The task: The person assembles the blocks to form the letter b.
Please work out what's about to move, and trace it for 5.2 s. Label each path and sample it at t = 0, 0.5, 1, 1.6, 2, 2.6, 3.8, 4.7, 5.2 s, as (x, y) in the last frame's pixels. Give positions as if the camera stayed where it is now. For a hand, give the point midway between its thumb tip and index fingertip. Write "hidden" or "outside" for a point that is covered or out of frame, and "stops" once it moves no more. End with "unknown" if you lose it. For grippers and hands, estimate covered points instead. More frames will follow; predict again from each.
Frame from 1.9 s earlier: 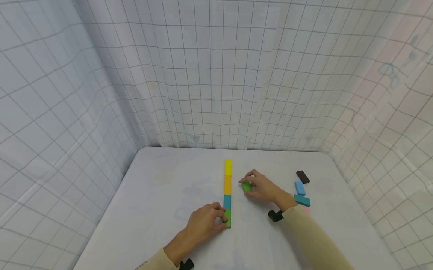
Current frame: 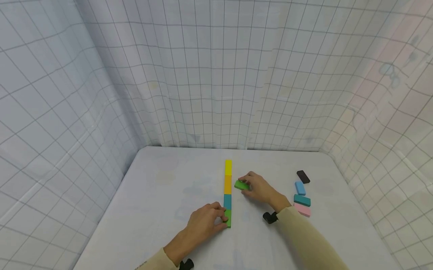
right hand: (234, 186) (233, 185) (232, 185) (231, 186) (231, 186) (232, 185) (277, 181) (288, 184) (289, 185)

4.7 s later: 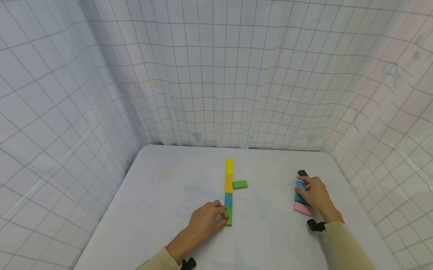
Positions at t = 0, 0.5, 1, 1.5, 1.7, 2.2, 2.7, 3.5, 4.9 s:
light blue block: (300, 186) (300, 187) (299, 186) (296, 184) (293, 183) (286, 183) (279, 183) (268, 187) (257, 186)
right hand: (289, 183) (290, 184) (290, 184) (287, 182) (284, 181) (275, 180) (269, 181) (259, 185) (248, 186)

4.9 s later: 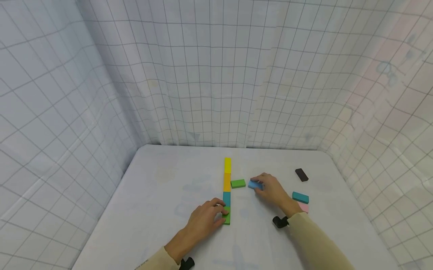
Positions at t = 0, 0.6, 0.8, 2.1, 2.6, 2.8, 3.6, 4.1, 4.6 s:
right hand: (246, 185) (244, 185) (244, 185) (244, 185) (244, 184) (246, 185) (261, 182) (272, 180) (282, 188)

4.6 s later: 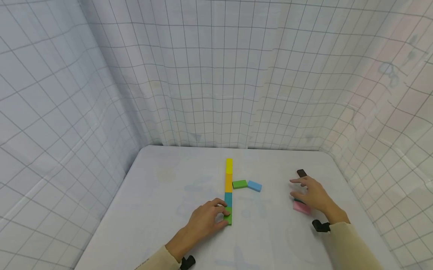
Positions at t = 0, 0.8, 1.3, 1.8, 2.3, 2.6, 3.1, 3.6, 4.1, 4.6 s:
teal block: hidden (301, 197) (299, 192) (298, 193) (297, 193) (297, 193) (293, 191) (287, 191) (279, 192) (273, 195)
right hand: (283, 189) (294, 195) (291, 193) (290, 193) (289, 194) (289, 194) (286, 192) (280, 193) (272, 193) (266, 196)

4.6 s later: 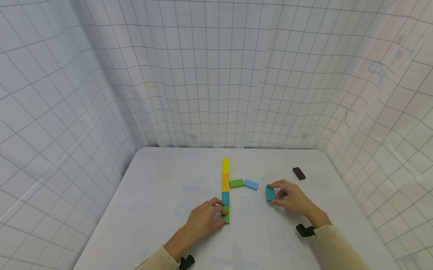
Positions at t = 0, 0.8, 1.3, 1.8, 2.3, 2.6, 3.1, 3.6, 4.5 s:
teal block: (270, 194) (261, 196) stops
right hand: (263, 194) (254, 197) (254, 198) (254, 198) (253, 197) (253, 197) (253, 197) (253, 197) (265, 198)

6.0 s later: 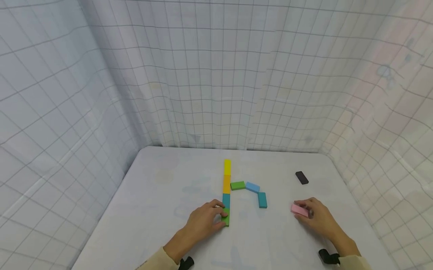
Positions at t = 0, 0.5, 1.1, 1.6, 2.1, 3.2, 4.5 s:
pink block: (300, 210) (300, 210) (299, 210) (294, 208) (286, 205) (267, 203) (243, 211)
right hand: (288, 209) (290, 210) (289, 210) (284, 208) (276, 205) (258, 204) (235, 212)

